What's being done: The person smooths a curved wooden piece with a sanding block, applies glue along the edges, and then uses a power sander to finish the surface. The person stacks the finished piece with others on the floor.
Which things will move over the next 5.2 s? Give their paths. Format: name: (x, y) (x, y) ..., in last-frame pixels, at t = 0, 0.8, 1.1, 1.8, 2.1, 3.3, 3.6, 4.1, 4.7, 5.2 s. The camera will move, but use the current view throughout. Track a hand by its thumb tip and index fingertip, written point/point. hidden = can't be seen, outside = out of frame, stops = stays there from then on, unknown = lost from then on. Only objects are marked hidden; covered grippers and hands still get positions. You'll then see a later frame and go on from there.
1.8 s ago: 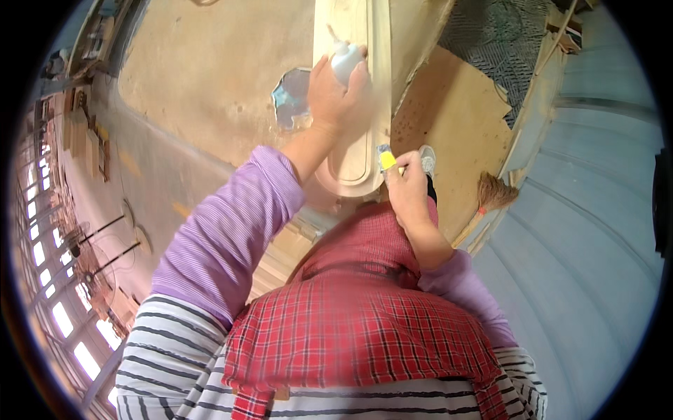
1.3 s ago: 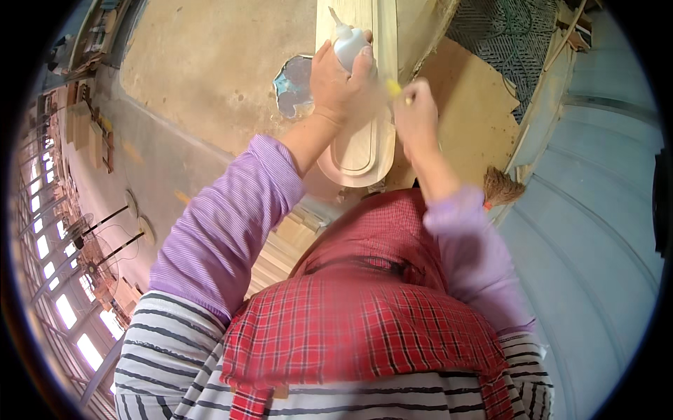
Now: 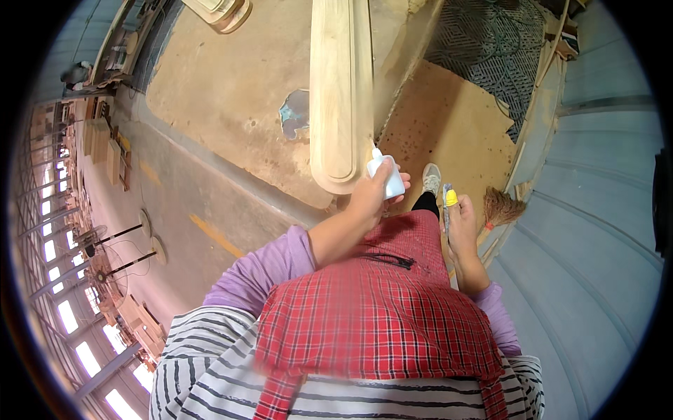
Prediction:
white glue bottle: (387, 175) (385, 173) (386, 177) (390, 160) (387, 162) (384, 164) (385, 165) (322, 64) (340, 71) (341, 65)
small grey folded sandpaper: (447, 206) (442, 211) (439, 215) (407, 180) (400, 186) (405, 183) (406, 181) (384, 157) (380, 162) (378, 119)
left hand: (387, 158)/(396, 167) (386, 157)/(393, 164) (385, 159)/(394, 167) (386, 155)/(406, 163) (384, 151)/(402, 167) (385, 160)/(400, 167) (392, 160)/(401, 168) (333, 64)/(334, 55) (356, 70)/(358, 65) (355, 68)/(358, 63)
right hand: (448, 199)/(447, 205) (444, 204)/(442, 208) (442, 200)/(440, 202) (397, 183)/(406, 166) (396, 190)/(399, 167) (393, 189)/(402, 178) (394, 188)/(402, 179) (386, 161)/(387, 158) (386, 166)/(389, 168) (385, 123)/(388, 124)

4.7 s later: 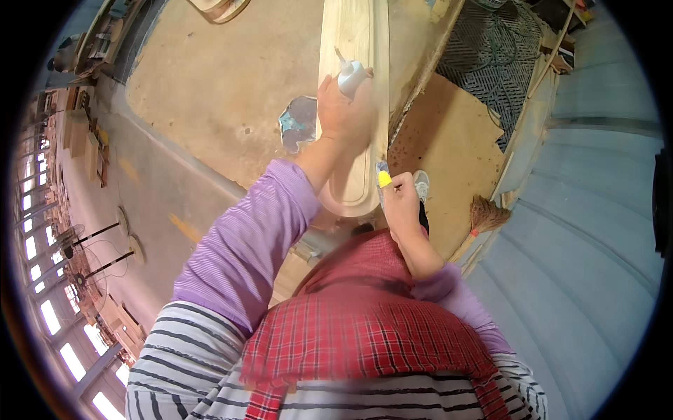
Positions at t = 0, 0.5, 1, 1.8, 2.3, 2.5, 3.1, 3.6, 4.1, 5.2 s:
white glue bottle: (351, 78) (351, 71) (345, 73) (345, 74) (343, 66) (343, 66) (346, 66) (353, 62) stops
small grey folded sandpaper: (382, 176) (384, 131) (379, 165) (382, 179) (408, 212) (397, 158) (385, 165) (387, 135) (384, 167) (384, 149)
left hand: (370, 80)/(371, 73) (368, 76)/(370, 71) (363, 76)/(363, 71) (363, 74)/(364, 67) (358, 69)/(365, 67) (358, 70)/(358, 66) (357, 70)/(359, 68) (365, 68)/(366, 70) (360, 67)/(361, 64) (363, 68)/(363, 64)
right hand: (387, 181)/(391, 183) (390, 137)/(394, 138) (384, 174)/(387, 175) (384, 175)/(391, 178) (414, 200)/(415, 205) (401, 168)/(407, 165) (389, 174)/(393, 176) (393, 143)/(399, 145) (383, 167)/(391, 174) (391, 150)/(394, 154)

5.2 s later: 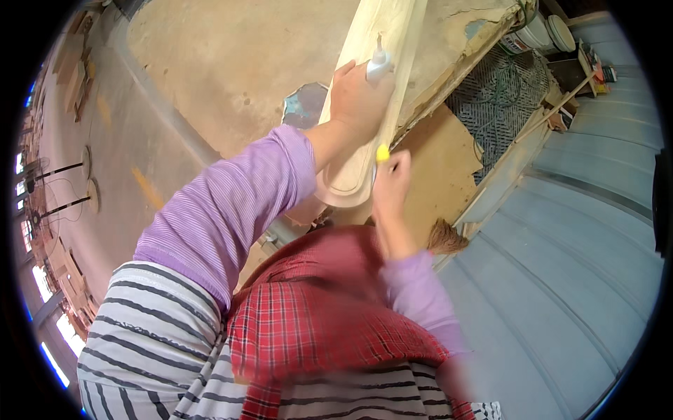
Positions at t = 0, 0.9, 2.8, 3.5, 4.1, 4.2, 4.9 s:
white glue bottle: (379, 67) (372, 68) (375, 188) (374, 193) (343, 79) stops
small grey folded sandpaper: (379, 160) (381, 155) (415, 258) (410, 251) (369, 174) (375, 160) (370, 183)
left hand: (389, 77)/(388, 73) (388, 79)/(391, 76) (380, 175)/(381, 179) (382, 183)/(382, 185) (361, 80)/(358, 78) stops
right hand: (385, 162)/(387, 167) (384, 156)/(389, 156) (426, 238)/(423, 247) (418, 234)/(414, 237) (372, 180)/(377, 176) (381, 163)/(388, 163) (374, 162)/(381, 161)

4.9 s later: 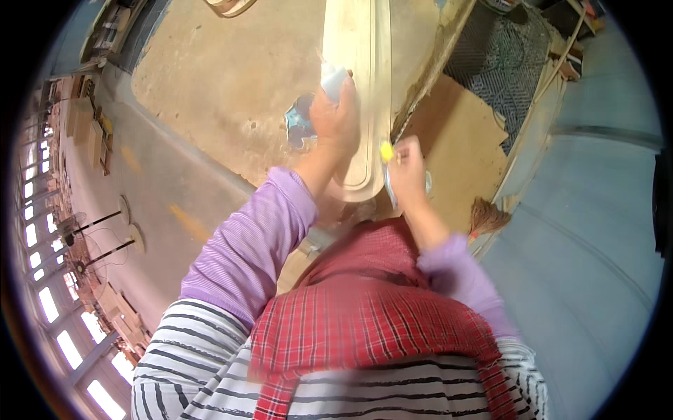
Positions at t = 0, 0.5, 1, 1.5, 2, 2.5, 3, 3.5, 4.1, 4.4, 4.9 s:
white glue bottle: (333, 82) (318, 80) (386, 181) (388, 181) (386, 173) (387, 180) (329, 87) (343, 89) (338, 87) (342, 84) (348, 80)
small grey folded sandpaper: (388, 173) (394, 241) (450, 242) (445, 241) (445, 238) (440, 238) (378, 170) (386, 152) (381, 182) (426, 154) (401, 148)
left hand: (350, 81)/(348, 75) (328, 75)/(328, 69) (391, 166)/(391, 169) (393, 167)/(393, 170) (390, 161)/(390, 164) (391, 167)/(393, 170) (343, 83)/(338, 78) (356, 89)/(355, 85) (351, 85)/(351, 81) (356, 84)/(354, 81) (358, 85)/(347, 74)
right hand: (387, 152)/(395, 150) (390, 230)/(395, 227) (453, 226)/(457, 226) (447, 224)/(452, 224) (448, 221)/(453, 221) (447, 221)/(451, 221) (383, 163)/(386, 161) (393, 132)/(397, 134) (383, 171)/(386, 171) (419, 169)/(425, 156) (410, 163)/(406, 136)

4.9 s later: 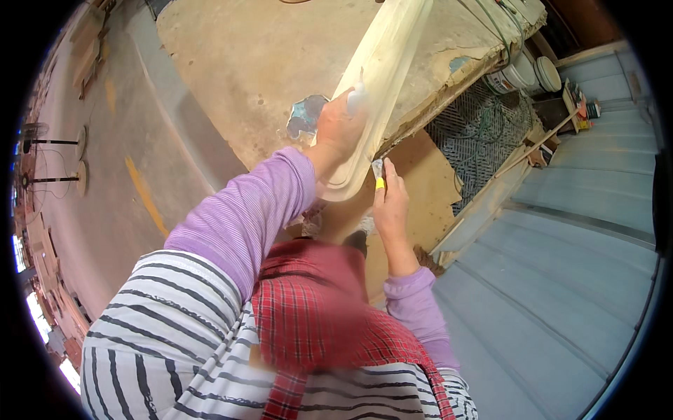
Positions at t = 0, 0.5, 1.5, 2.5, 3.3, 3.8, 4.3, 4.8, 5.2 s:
small grey folded sandpaper: (377, 171) (376, 178) (377, 169) (379, 169) (373, 167) (369, 176) (373, 156) (368, 178) (374, 159)
right hand: (381, 186)/(385, 162) (371, 192)/(369, 164) (370, 180)/(370, 153) (373, 180)/(372, 152) (365, 179)/(365, 153) (363, 186)/(363, 159) (366, 170)/(368, 144) (361, 187)/(361, 162) (368, 170)/(367, 144)

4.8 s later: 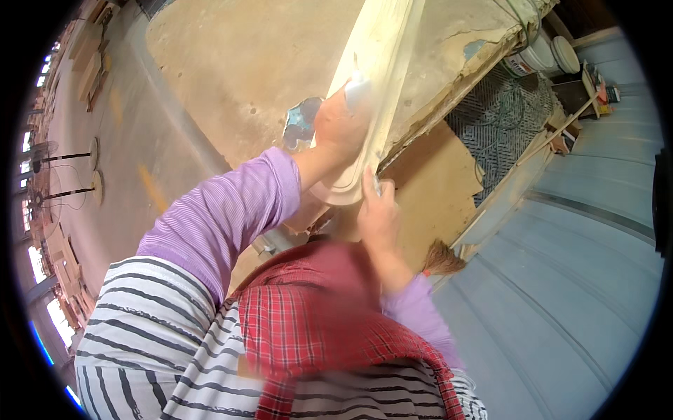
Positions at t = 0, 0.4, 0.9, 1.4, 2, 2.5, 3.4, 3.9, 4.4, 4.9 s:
white glue bottle: (355, 91) (357, 86) (352, 92) (350, 93) (348, 95) (345, 94) (344, 88) (457, 198) (481, 188) (510, 147)
small grey folded sandpaper: (376, 184) (382, 163) (378, 168) (373, 183) (372, 193) (375, 177) (339, 238) (468, 182) (476, 171) (519, 114)
left hand: (368, 95)/(364, 90) (368, 93)/(363, 91) (364, 97)/(362, 91) (364, 98)/(361, 91) (363, 99)/(359, 97) (360, 97)/(354, 89) (356, 87)/(357, 78) (447, 217)/(452, 206) (440, 222)/(441, 200) (363, 184)/(362, 151)
right hand: (369, 194)/(368, 167) (376, 175)/(373, 146) (372, 177)/(369, 149) (364, 194)/(363, 168) (369, 206)/(365, 176) (372, 190)/(366, 161) (347, 248)/(335, 221) (456, 207)/(457, 177) (477, 202)/(467, 192) (506, 138)/(499, 130)

